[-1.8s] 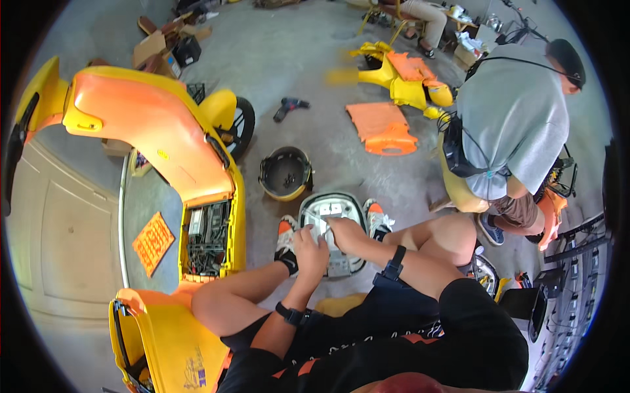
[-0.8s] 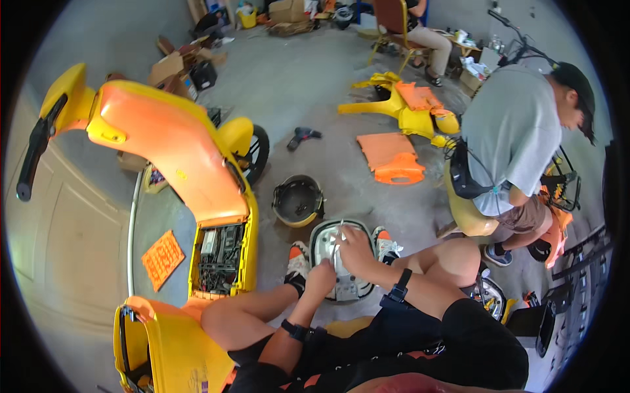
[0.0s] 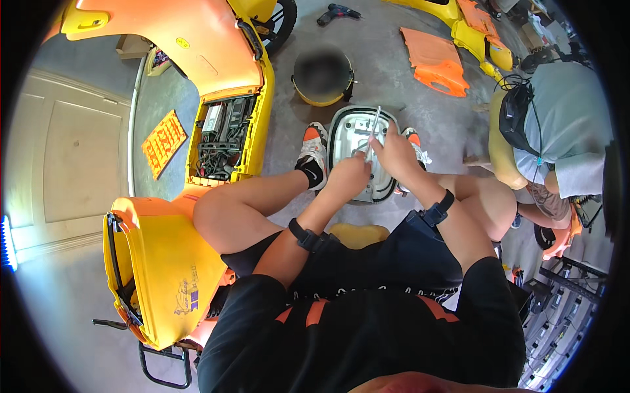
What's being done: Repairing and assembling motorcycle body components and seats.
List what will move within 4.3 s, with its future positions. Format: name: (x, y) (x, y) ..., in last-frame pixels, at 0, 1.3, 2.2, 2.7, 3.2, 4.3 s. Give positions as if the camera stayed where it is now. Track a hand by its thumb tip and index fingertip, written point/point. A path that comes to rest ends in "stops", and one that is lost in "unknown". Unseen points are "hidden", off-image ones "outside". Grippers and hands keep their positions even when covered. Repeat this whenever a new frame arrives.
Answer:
silver T-handle socket wrench: (369, 143) (365, 147) (354, 133) (355, 136) (367, 140) (353, 145)
left hand: (369, 162)/(361, 161) (359, 154)/(350, 152) (365, 163)/(353, 152) (355, 159)/(350, 138) (366, 170)/(365, 162) (345, 148)/(340, 139)
right hand: (377, 139)/(388, 132) (379, 143)/(367, 133) (360, 157)/(358, 151) (367, 152)/(364, 148) (361, 150)/(368, 145) (372, 153)/(366, 143)

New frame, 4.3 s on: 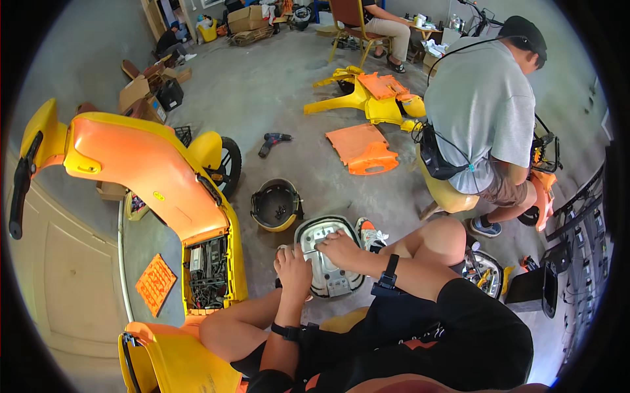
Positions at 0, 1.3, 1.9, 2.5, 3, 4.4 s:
silver T-handle socket wrench: (311, 253) (345, 230) (344, 231) (345, 229) (350, 228) (354, 221)
left hand: (305, 257)/(299, 252) (319, 263)/(319, 258) (317, 265)/(316, 262) (319, 263)/(315, 260) (319, 259)/(316, 260) (319, 265)/(318, 265)
right hand: (329, 253)/(322, 247) (354, 235)/(356, 233) (351, 237)/(354, 237) (354, 235)/(358, 236) (357, 233)/(361, 233) (362, 226)/(366, 226)

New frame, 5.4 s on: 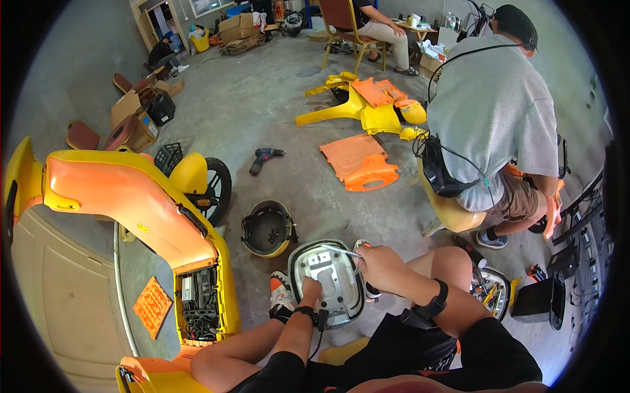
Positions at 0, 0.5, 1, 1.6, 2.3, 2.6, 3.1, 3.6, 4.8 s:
silver T-handle socket wrench: (350, 254) (348, 257) (348, 254) (354, 253) (358, 252) (342, 267) (336, 266) (335, 276) (326, 262)
left hand: (317, 287)/(313, 282) (324, 284)/(313, 279) (310, 289)/(310, 290) (250, 246)/(258, 257) (241, 308)/(250, 322) (266, 296)/(274, 305) (277, 296)/(285, 303) (289, 305)/(292, 309) (314, 254)/(307, 255)
right hand: (359, 261)/(362, 258) (358, 264)/(361, 261) (358, 261)/(361, 260) (351, 256)/(358, 254) (352, 247)/(361, 244) (339, 251)/(348, 251) (334, 252)/(344, 251) (337, 258)/(341, 256) (331, 262)/(337, 263)

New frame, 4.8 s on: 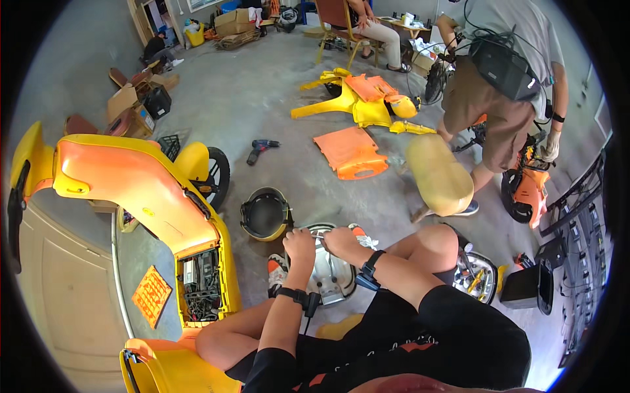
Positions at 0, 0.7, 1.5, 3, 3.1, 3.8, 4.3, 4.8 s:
silver T-handle socket wrench: (321, 242) (322, 244) (319, 250) (329, 246) (329, 253) (333, 245) (331, 244) (328, 249)
left hand: (310, 235)/(303, 235) (329, 254)/(328, 261) (332, 261)/(329, 269) (335, 260)/(328, 264) (344, 261)/(338, 264) (349, 265)/(339, 264) (342, 263)/(338, 265) (326, 262)/(318, 274)
right hand: (326, 241)/(331, 243) (329, 239)/(338, 226) (323, 245)/(327, 232) (334, 238)/(327, 226) (333, 240)/(331, 227) (337, 245)/(337, 226) (336, 235)/(347, 223) (341, 234)/(329, 218)

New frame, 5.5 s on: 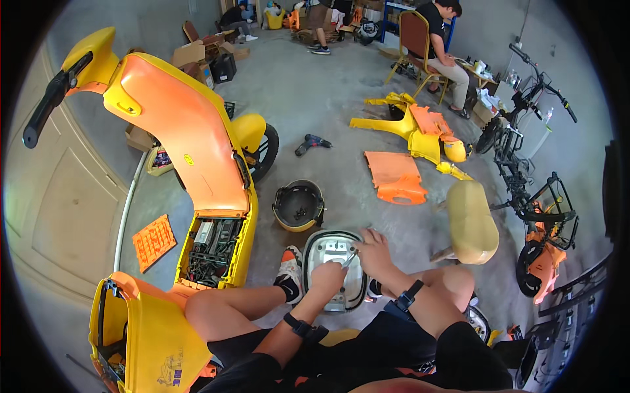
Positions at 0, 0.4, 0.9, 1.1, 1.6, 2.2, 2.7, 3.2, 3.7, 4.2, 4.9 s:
left hand: (352, 269)/(340, 262) (356, 268)/(347, 262) (361, 274)/(353, 267) (340, 266)/(330, 263) (342, 262)/(337, 250) (348, 262)/(339, 261) (345, 263)/(337, 259) (343, 258)/(335, 249) (350, 260)/(346, 247) (363, 273)/(354, 263) (343, 257)/(336, 248)
right hand: (359, 251)/(359, 237) (361, 255)/(353, 250) (361, 260)/(355, 255) (362, 250)/(361, 239) (367, 253)/(361, 242) (366, 247)/(364, 241) (364, 248)/(362, 241) (367, 254)/(363, 246) (370, 256)/(363, 247) (367, 260)/(363, 256) (365, 253)/(366, 242)

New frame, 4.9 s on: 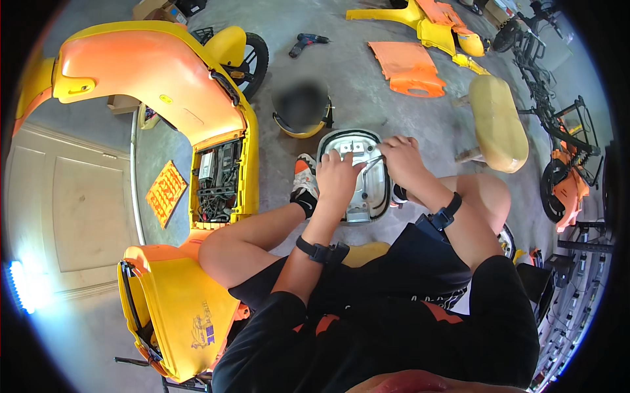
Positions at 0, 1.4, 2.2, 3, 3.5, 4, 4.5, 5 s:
silver T-handle socket wrench: (373, 162) (359, 157) (371, 161) (385, 139) (376, 141) (379, 141) stops
left hand: (360, 162)/(350, 152) (347, 165)/(337, 156) (402, 199)/(395, 197) (364, 179)/(359, 166) (363, 176)/(356, 175) (359, 174)/(355, 177) (358, 175)/(354, 177) (350, 176)/(351, 178)
right hand: (384, 156)/(384, 142) (388, 155)/(374, 143) (381, 153)/(375, 144) (404, 154)/(400, 149) (399, 159)/(395, 151) (400, 157)/(397, 149) (403, 157)/(400, 151) (400, 154)/(396, 146)

